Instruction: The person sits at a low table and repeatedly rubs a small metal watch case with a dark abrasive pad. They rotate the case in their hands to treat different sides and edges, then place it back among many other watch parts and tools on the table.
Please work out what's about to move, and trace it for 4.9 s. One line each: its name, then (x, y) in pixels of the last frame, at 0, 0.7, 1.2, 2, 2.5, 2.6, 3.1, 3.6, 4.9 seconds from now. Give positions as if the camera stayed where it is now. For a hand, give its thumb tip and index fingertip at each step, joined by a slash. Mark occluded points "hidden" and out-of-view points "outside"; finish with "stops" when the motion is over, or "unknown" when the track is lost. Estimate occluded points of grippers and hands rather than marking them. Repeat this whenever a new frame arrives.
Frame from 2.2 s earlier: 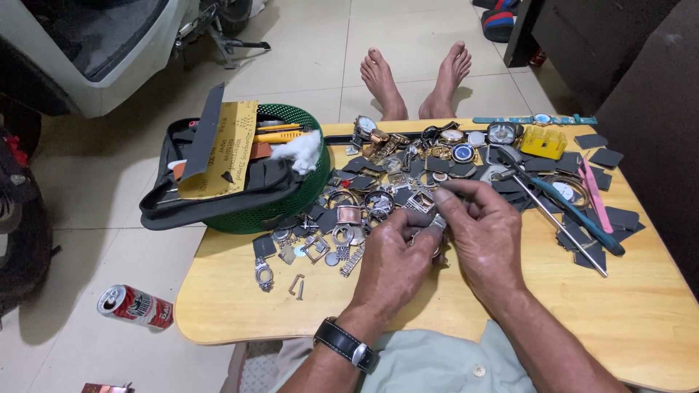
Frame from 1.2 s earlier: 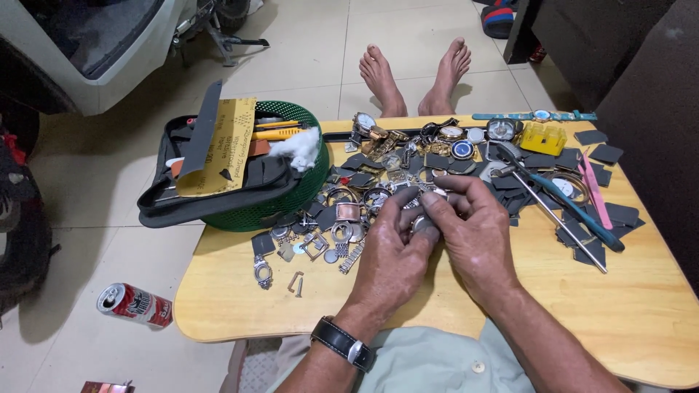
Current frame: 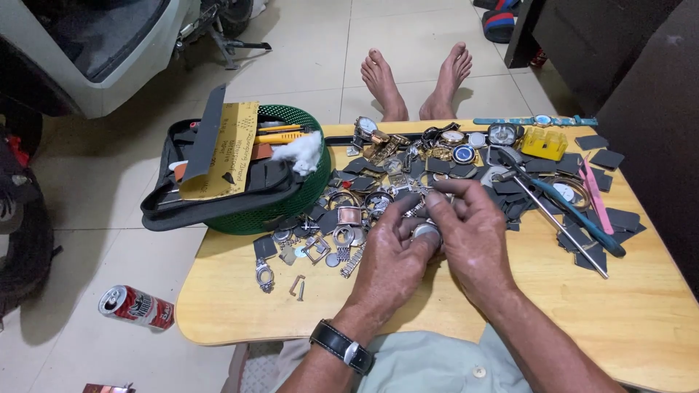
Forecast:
left hand: (434, 237)/(416, 198) (427, 235)/(414, 194) (427, 236)/(417, 196) (428, 238)/(412, 201) (439, 242)/(440, 235) (438, 239)/(442, 235) (428, 235)/(437, 235) (428, 230)/(435, 229) (429, 232)/(438, 230)
right hand: (432, 199)/(436, 184) (427, 210)/(433, 189) (429, 200)/(439, 181) (425, 201)/(430, 187) (445, 195)/(450, 182) (445, 193)/(449, 178) (431, 204)/(433, 188) (430, 206)/(430, 188) (430, 203)/(443, 183)

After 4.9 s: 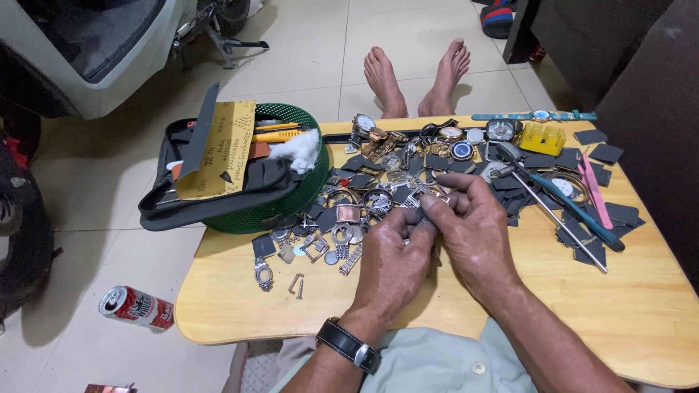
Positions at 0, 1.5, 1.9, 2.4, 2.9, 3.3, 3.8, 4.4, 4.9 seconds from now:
left hand: (426, 228)/(436, 226) (426, 225)/(434, 225) (423, 224)/(431, 222) (423, 223)/(432, 221) (421, 229)/(434, 234) (416, 228)/(432, 228) (413, 225)/(425, 221) (431, 241)/(437, 217) (434, 249)/(430, 210)

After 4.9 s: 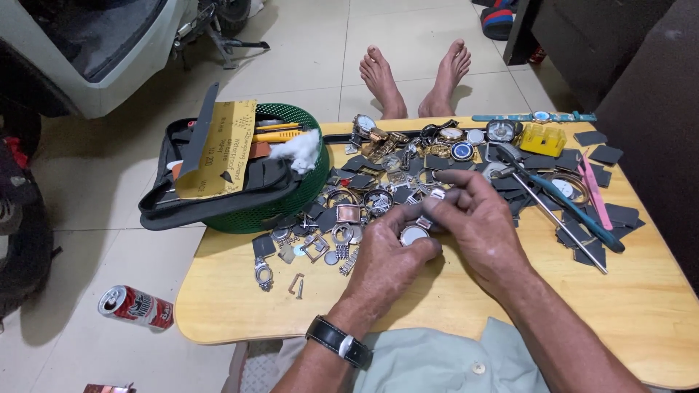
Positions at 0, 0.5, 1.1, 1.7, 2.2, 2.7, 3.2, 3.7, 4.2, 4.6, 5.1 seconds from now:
left hand: (433, 249)/(430, 210) (434, 242)/(435, 221) (421, 223)/(434, 224) (420, 223)/(433, 225) (414, 223)/(428, 221) (413, 224)/(430, 216) (421, 223)/(430, 218) (428, 234)/(433, 216) (429, 233)/(439, 218) (428, 232)/(440, 223) (419, 225)/(435, 225)
right hand: (426, 201)/(439, 176) (422, 201)/(436, 177) (427, 195)/(441, 174) (426, 199)/(438, 179) (431, 200)/(441, 178) (418, 207)/(435, 180) (418, 204)/(425, 191) (427, 197)/(435, 176) (432, 196)/(437, 175) (431, 194)/(436, 175) (425, 199)/(435, 186)

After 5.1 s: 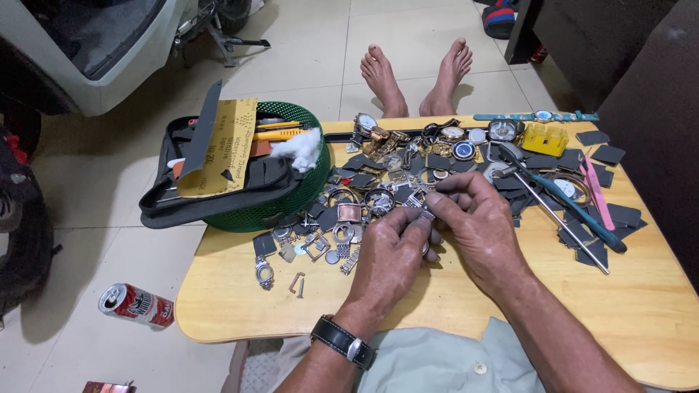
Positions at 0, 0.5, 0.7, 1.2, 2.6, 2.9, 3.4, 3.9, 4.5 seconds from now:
small dark abrasive pad: (431, 196) (441, 185) hidden hidden hidden hidden hidden (436, 201) hidden
left hand: (421, 225)/(437, 225) (427, 230)/(442, 230) (423, 226)/(438, 223) (424, 227)/(440, 228) (425, 237)/(407, 189) (428, 237)/(412, 189) (427, 236)/(411, 193) (432, 243)/(435, 223) (439, 247)/(443, 224)
right hand: (428, 199)/(437, 185) (440, 186)/(444, 171) (422, 194)/(425, 176) (430, 192)/(438, 166) (422, 197)/(427, 183) (420, 195)/(429, 183) (417, 201)/(425, 190) (420, 205)/(427, 184) (428, 201)/(444, 174)

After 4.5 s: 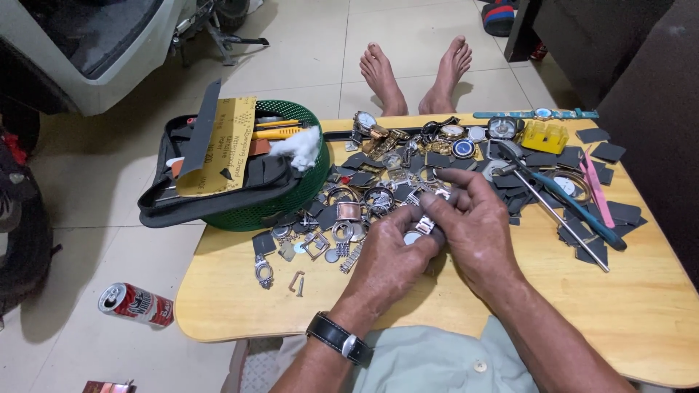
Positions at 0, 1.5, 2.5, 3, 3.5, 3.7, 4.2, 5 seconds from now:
small dark abrasive pad: hidden hidden (430, 193) (434, 190) (431, 209) (436, 206) (432, 212) (436, 202)
left hand: (437, 245)/(440, 223) (432, 244)/(434, 225) (433, 247)/(432, 219) (433, 240)/(434, 219) (436, 237)/(427, 209) (430, 237)/(424, 206) (424, 222)/(426, 211) (432, 237)/(428, 213)
right hand: (426, 200)/(442, 173) (405, 215)/(419, 182) (428, 194)/(442, 174) (432, 189)/(441, 175) (429, 187)/(441, 183) (407, 204)/(424, 196) (432, 192)/(442, 186) (435, 202)/(445, 178)

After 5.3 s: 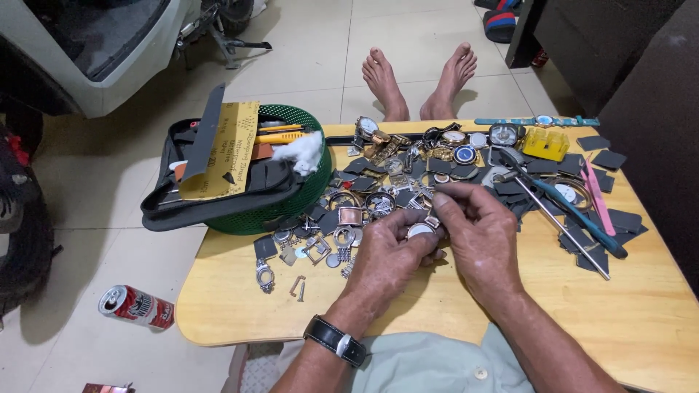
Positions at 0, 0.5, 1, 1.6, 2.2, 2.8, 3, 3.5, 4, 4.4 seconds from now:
silver metal-band wristwatch: (422, 230) (418, 230) (420, 226) (428, 234) (439, 245) (443, 244) (446, 242) (430, 242) (436, 243) (428, 232)
small dark abrasive pad: (438, 203) (429, 204) (430, 202) (438, 205) (442, 212) (460, 206) (464, 203) (438, 217) (441, 210) (434, 214)
left hand: (432, 242)/(433, 220) (430, 241)/(435, 220) (423, 226)/(430, 218) (432, 244)/(435, 211) (444, 255)/(442, 223) (448, 252)/(452, 231) (455, 242)/(462, 240) (433, 241)/(445, 222) (443, 250)/(423, 206) (437, 240)/(419, 199)
right hand: (436, 199)/(438, 185) (426, 205)/(434, 182) (429, 208)/(428, 193) (437, 210)/(441, 192) (446, 216)/(446, 200) (462, 209)/(465, 190) (465, 205)/(468, 193) (442, 221)/(443, 212) (442, 216)/(442, 203) (436, 218)/(441, 190)

